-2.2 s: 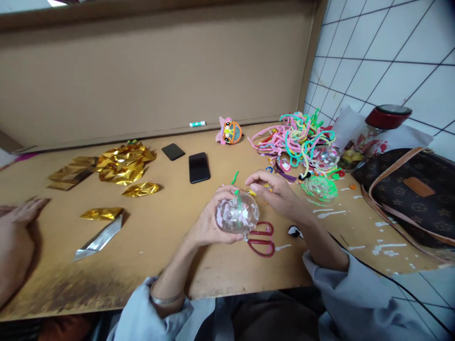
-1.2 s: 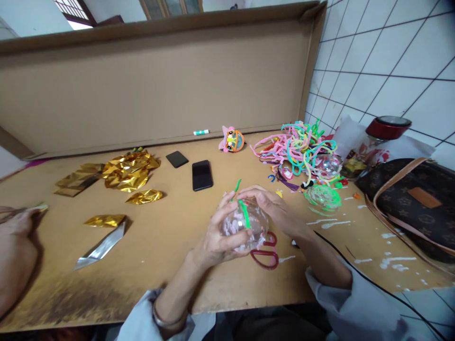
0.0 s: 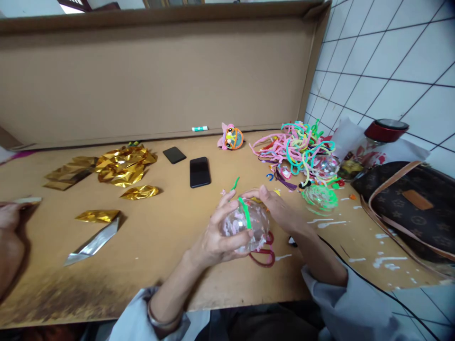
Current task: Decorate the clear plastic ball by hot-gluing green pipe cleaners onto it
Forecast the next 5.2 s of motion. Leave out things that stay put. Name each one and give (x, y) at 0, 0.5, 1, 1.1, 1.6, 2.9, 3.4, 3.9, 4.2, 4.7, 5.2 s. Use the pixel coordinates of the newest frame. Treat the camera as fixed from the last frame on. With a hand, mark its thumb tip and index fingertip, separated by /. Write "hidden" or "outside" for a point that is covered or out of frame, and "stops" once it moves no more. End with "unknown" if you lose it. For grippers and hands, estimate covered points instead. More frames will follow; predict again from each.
clear plastic ball: (246, 225) (243, 225) (240, 219) (240, 220) (239, 219) (212, 199) (212, 195) (213, 198) (213, 200) (205, 211) (233, 217)
green pipe cleaner: (242, 203) (242, 202) (238, 195) (238, 194) (236, 197) (234, 200) (231, 198) (233, 202) (230, 212) (230, 223) (235, 191)
left hand: (252, 244)/(251, 238) (253, 246)/(248, 227) (253, 242)/(240, 208) (253, 242)/(240, 206) (252, 243)/(233, 202) (193, 203)/(207, 184) (189, 188)/(211, 181) (189, 189)/(218, 183) (185, 192)/(218, 186) (171, 207)/(213, 189) (236, 247)/(226, 202)
right hand: (259, 184)/(237, 206) (258, 193)/(238, 206) (258, 197)/(237, 207) (256, 199)/(236, 206) (251, 204)/(232, 204) (259, 190)/(234, 189) (223, 209)/(236, 192) (221, 208)/(233, 193) (221, 213)/(236, 195) (228, 213)/(237, 199) (250, 188)/(238, 199)

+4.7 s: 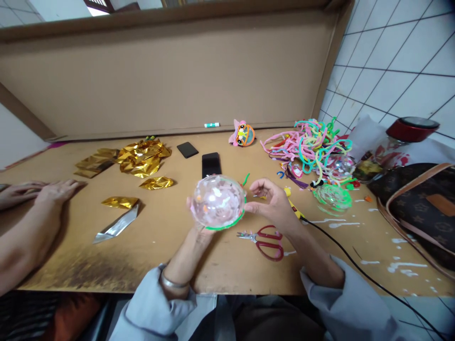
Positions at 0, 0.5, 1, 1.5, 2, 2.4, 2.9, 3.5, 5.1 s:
clear plastic ball: (218, 202) (244, 209) (249, 211) (247, 208) (246, 207) (228, 192) (204, 181) (202, 180) (237, 196)
green pipe cleaner: (240, 216) (246, 186) (249, 190) (246, 186) (245, 188) (246, 179) (241, 185) hidden (300, 188)
left hand: (188, 196)/(225, 182) (247, 238)/(239, 194) (258, 235)/(252, 198) (258, 229)/(243, 191) (258, 227)/(248, 188) (237, 208)/(220, 175) (208, 186)/(189, 170) (207, 184)/(187, 171) (249, 209)/(232, 182)
right hand: (241, 205)/(249, 193) (263, 182)/(250, 193) (262, 187)/(247, 191) (258, 195)/(245, 194) (258, 193)/(247, 192) (260, 187)/(262, 189) (273, 187)/(269, 191) (240, 190)/(235, 194) (268, 183)/(258, 184)

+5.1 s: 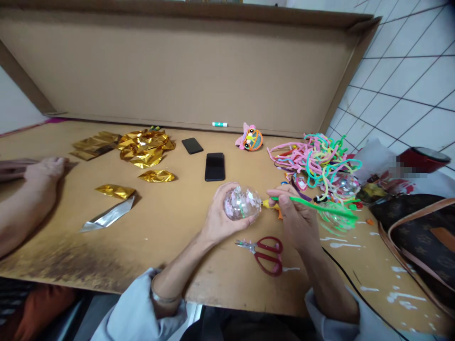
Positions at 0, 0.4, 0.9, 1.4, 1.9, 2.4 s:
green pipe cleaner: (313, 206) (301, 201) (265, 251) (240, 279) stops
yellow hot glue gun: (281, 205) (281, 205) (281, 205) (282, 206) (296, 174) (283, 187)
left hand: (253, 219)/(239, 188) (252, 219)/(239, 189) (247, 210)/(231, 185) (248, 210)/(233, 184) (248, 211)/(233, 186) (252, 217)/(241, 191)
right hand: (278, 195)/(267, 195) (268, 198)/(269, 195) (267, 228)/(255, 225) (278, 213)/(291, 211) (285, 188)/(303, 181) (284, 198)/(293, 196)

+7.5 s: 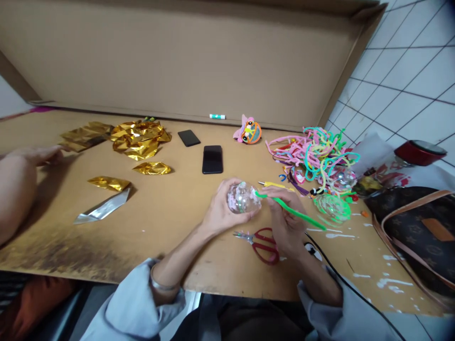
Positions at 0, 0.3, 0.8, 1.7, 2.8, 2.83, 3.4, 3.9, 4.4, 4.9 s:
clear plastic ball: (244, 199) (247, 203) (245, 201) (252, 216) (258, 225) (258, 225) (257, 225) (256, 223) (257, 221) (251, 206)
green pipe cleaner: (290, 210) (284, 214) (301, 182) (285, 185) (286, 189) (286, 188) (288, 190) (288, 191) (287, 195) (286, 221)
left hand: (254, 214)/(243, 184) (257, 218)/(248, 189) (255, 217)/(245, 186) (260, 236)/(257, 199) (263, 250)/(267, 210) (263, 250)/(267, 210) (261, 250)/(266, 209) (260, 249)/(265, 207) (262, 247)/(263, 203) (259, 223)/(250, 191)
right hand: (271, 196)/(264, 196) (269, 199)/(263, 199) (280, 183)/(281, 187) (294, 183)/(284, 185) (281, 187)/(277, 185) (282, 187)/(278, 185) (273, 192)/(275, 191) (268, 197)/(270, 193) (273, 190)/(273, 193) (275, 206)/(271, 206)

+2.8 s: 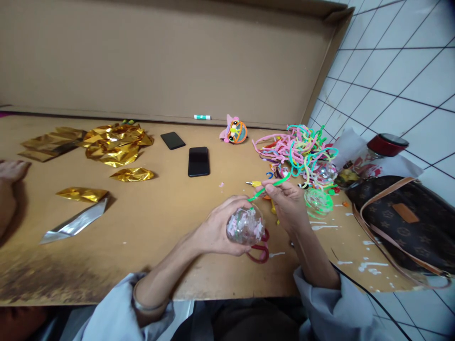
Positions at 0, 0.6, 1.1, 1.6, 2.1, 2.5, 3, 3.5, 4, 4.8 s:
clear plastic ball: (245, 225) (245, 225) (243, 224) (245, 221) (239, 207) (240, 210) stops
green pipe cleaner: (271, 187) (273, 188) (272, 189) (272, 193) (272, 218) (265, 219) (260, 222) (256, 221) stops
left hand: (251, 250)/(254, 209) (250, 250)/(253, 208) (249, 249)/(252, 207) (251, 246)/(249, 203) (247, 223)/(237, 192) (250, 225)/(241, 195) (249, 225)/(241, 196) (249, 225)/(242, 196) (249, 226)/(241, 196) (248, 226)/(246, 199)
right hand: (266, 185)/(263, 184) (258, 191)/(260, 190) (254, 197)/(255, 192) (258, 189)/(258, 192) (260, 205)/(257, 205) (258, 208)/(251, 206) (255, 210)/(247, 208) (255, 210)/(244, 209) stops

